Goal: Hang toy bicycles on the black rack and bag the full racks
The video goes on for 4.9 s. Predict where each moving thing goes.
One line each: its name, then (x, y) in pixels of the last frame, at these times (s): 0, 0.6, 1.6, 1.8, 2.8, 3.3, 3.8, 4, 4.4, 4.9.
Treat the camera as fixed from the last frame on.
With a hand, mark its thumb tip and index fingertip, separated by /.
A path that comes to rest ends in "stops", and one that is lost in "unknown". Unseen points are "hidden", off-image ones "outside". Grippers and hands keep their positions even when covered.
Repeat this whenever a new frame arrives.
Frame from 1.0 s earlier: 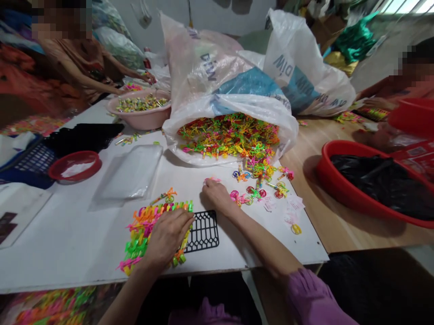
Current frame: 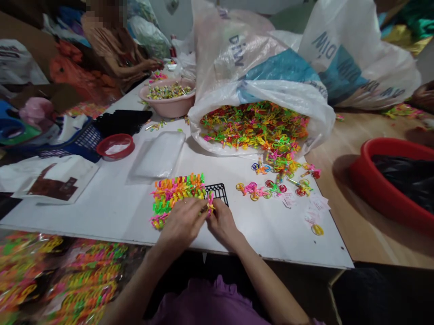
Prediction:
pink toy bicycle with yellow wheels: (210, 206) (212, 197) hidden hidden hidden hidden hidden hidden hidden hidden
orange toy bicycle with blue wheels: (260, 168) (260, 168) (240, 193) (233, 192) (214, 185) (213, 185) (210, 182) hidden hidden hidden
orange toy bicycle with red wheels: hidden hidden hidden hidden hidden (244, 155) (237, 165) (229, 165) (220, 181) (214, 210)
left hand: (206, 208)/(208, 199) (206, 218)/(213, 214) (202, 195)/(206, 190) (207, 219)/(211, 214) (213, 198)/(217, 196) (208, 203)/(215, 200) (212, 193)/(213, 194) (214, 185)/(212, 179) (219, 188)/(208, 190) (210, 222)/(213, 213)
right hand: (210, 210)/(207, 209) (221, 208)/(216, 204) (223, 202)/(223, 201) (219, 197)/(218, 194) (222, 194)/(219, 190) (251, 164)/(249, 164) (242, 167)/(243, 167) (232, 173)/(234, 173) (222, 192)/(222, 190) (215, 217)/(211, 216)

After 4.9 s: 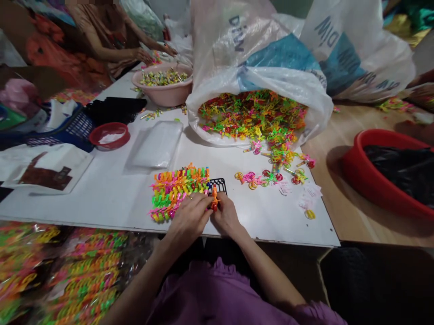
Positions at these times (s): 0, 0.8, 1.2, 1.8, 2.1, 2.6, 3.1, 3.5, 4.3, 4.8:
black rack with toy bicycles: (185, 193) (181, 197) (186, 189) (187, 193) (185, 194) (190, 191) (186, 188) (187, 187) (178, 201) (176, 195)
pink toy bicycle: (256, 147) (256, 147) (255, 146) (233, 155) (226, 158) (220, 173) (214, 172) hidden hidden hidden
left hand: (211, 209)/(214, 201) (212, 207)/(217, 200) (211, 181)/(215, 181) (212, 181)/(214, 181) (214, 183)/(217, 181) (222, 184)/(221, 177) (217, 180)/(219, 180) (208, 186)/(217, 180) (205, 187)/(210, 184) (204, 177)/(206, 176)
right hand: (215, 205)/(211, 205) (217, 205)/(213, 205) (256, 149)/(252, 147) (238, 162)/(240, 161) (228, 169)/(231, 167) (217, 187)/(213, 185) (215, 188)/(211, 184) (233, 150)/(232, 149) (241, 159)/(243, 160) (234, 170)/(234, 168)

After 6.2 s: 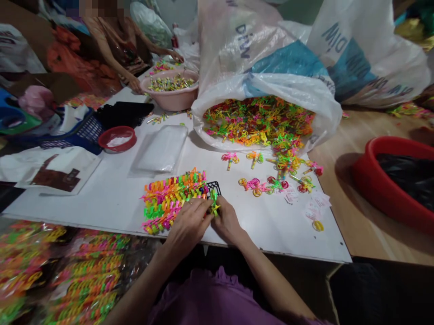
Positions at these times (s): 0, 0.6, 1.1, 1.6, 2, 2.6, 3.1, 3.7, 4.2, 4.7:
black rack with toy bicycles: (179, 202) (178, 210) (181, 210) (181, 210) (183, 209) (183, 209) (181, 210) (182, 209) (186, 208) (182, 211)
pink toy bicycle with red and yellow wheels: (231, 159) (231, 159) (231, 159) (231, 159) (228, 157) (233, 161) (225, 185) (224, 189) (222, 182) (228, 193)
left hand: (213, 212)/(215, 202) (210, 222)/(213, 216) (188, 196)/(190, 194) (190, 198)/(192, 195) (166, 198)/(168, 190) (204, 197)/(205, 192) (204, 195)/(206, 190) (215, 194)/(219, 192) (235, 185)/(228, 185) (211, 195)/(213, 189)
right hand: (215, 211)/(212, 209) (217, 223)/(214, 223) (196, 198)/(194, 193) (200, 195)/(198, 189) (225, 167)/(228, 164) (234, 164)/(237, 162) (230, 190)/(227, 190) (223, 194)/(222, 194) (224, 201)/(225, 199) (220, 196)/(219, 196)

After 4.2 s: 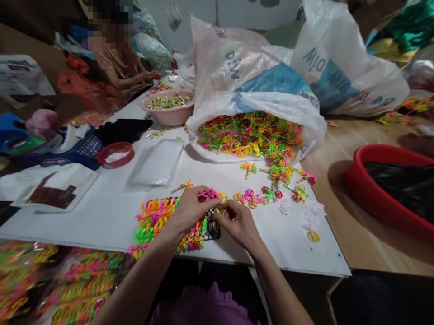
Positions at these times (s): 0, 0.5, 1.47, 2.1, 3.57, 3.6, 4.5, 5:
black rack with toy bicycles: (175, 224) (173, 227) (172, 222) (173, 213) stops
pink toy bicycle with red and yellow wheels: (212, 196) (220, 207) hidden hidden hidden hidden hidden hidden
orange toy bicycle with green and yellow wheels: (249, 169) (249, 169) hidden (208, 222) hidden hidden hidden hidden
yellow toy bicycle: hidden hidden hidden hidden (231, 180) (230, 180) (220, 189) (214, 196)
left hand: (224, 199)/(218, 198) (201, 210)/(204, 203) (207, 210)/(210, 210) (203, 223)/(205, 216) (204, 234)/(212, 225) (204, 234)/(212, 225) (211, 198)/(214, 200) (217, 201)/(215, 195)

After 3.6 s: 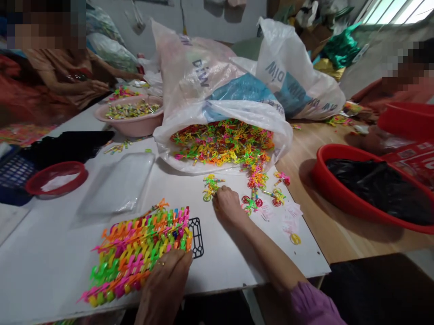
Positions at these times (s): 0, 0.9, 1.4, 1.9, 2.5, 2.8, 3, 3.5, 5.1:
black rack with toy bicycles: (142, 253) (142, 253) (140, 251) (136, 254) (135, 247) (132, 254) (131, 255) (130, 249) (135, 252)
yellow toy bicycle: (211, 192) (200, 206) (193, 215) (190, 214) hidden hidden hidden hidden hidden
green toy bicycle with yellow wheels: (210, 181) (210, 181) (210, 181) (210, 181) (212, 220) (190, 234) (195, 241) (185, 232) hidden
green toy bicycle with red wheels: (252, 202) (252, 202) (252, 202) (252, 202) (252, 202) (252, 202) (252, 202) (252, 202) (200, 211)
left hand: (183, 266)/(192, 253) (188, 220)/(192, 221) (197, 222)/(193, 215) (191, 227)/(194, 230) (179, 217)/(179, 217) (181, 252)/(186, 242) (188, 253)/(190, 239) (186, 255)/(194, 247) (187, 222)/(190, 216)

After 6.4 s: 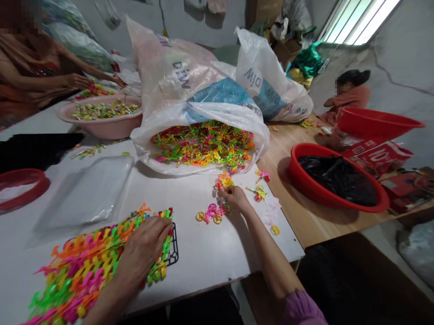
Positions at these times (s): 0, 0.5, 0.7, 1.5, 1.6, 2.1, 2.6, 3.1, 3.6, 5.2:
black rack with toy bicycles: (108, 266) (105, 268) (103, 270) (101, 279) (96, 287) (110, 286) (107, 295) (129, 278) (162, 219) (129, 226)
pink toy bicycle with orange and red trim: (220, 185) (184, 242) (180, 248) (163, 275) hidden hidden hidden hidden hidden hidden
orange toy bicycle with yellow wheels: (226, 181) (220, 187) (220, 187) (220, 187) (220, 187) (220, 187) (220, 187) (220, 187) (220, 187) hidden
clear plastic bag: (88, 194) (88, 194) (88, 194) (88, 194) (88, 194) (88, 194) (88, 194) (88, 194) (88, 194) outside
left hand: (170, 227)/(171, 227) (161, 259)/(167, 248) (173, 269)/(175, 252) outside outside outside outside outside/(79, 318) (132, 207)/(135, 201) outside
right hand: (219, 192)/(224, 198) (177, 253)/(178, 251) (182, 259)/(178, 258) (161, 236)/(162, 229) (132, 254)/(135, 244) (121, 268)/(134, 254) (104, 269)/(110, 259) (146, 231)/(139, 224) (201, 233)/(192, 226) unknown

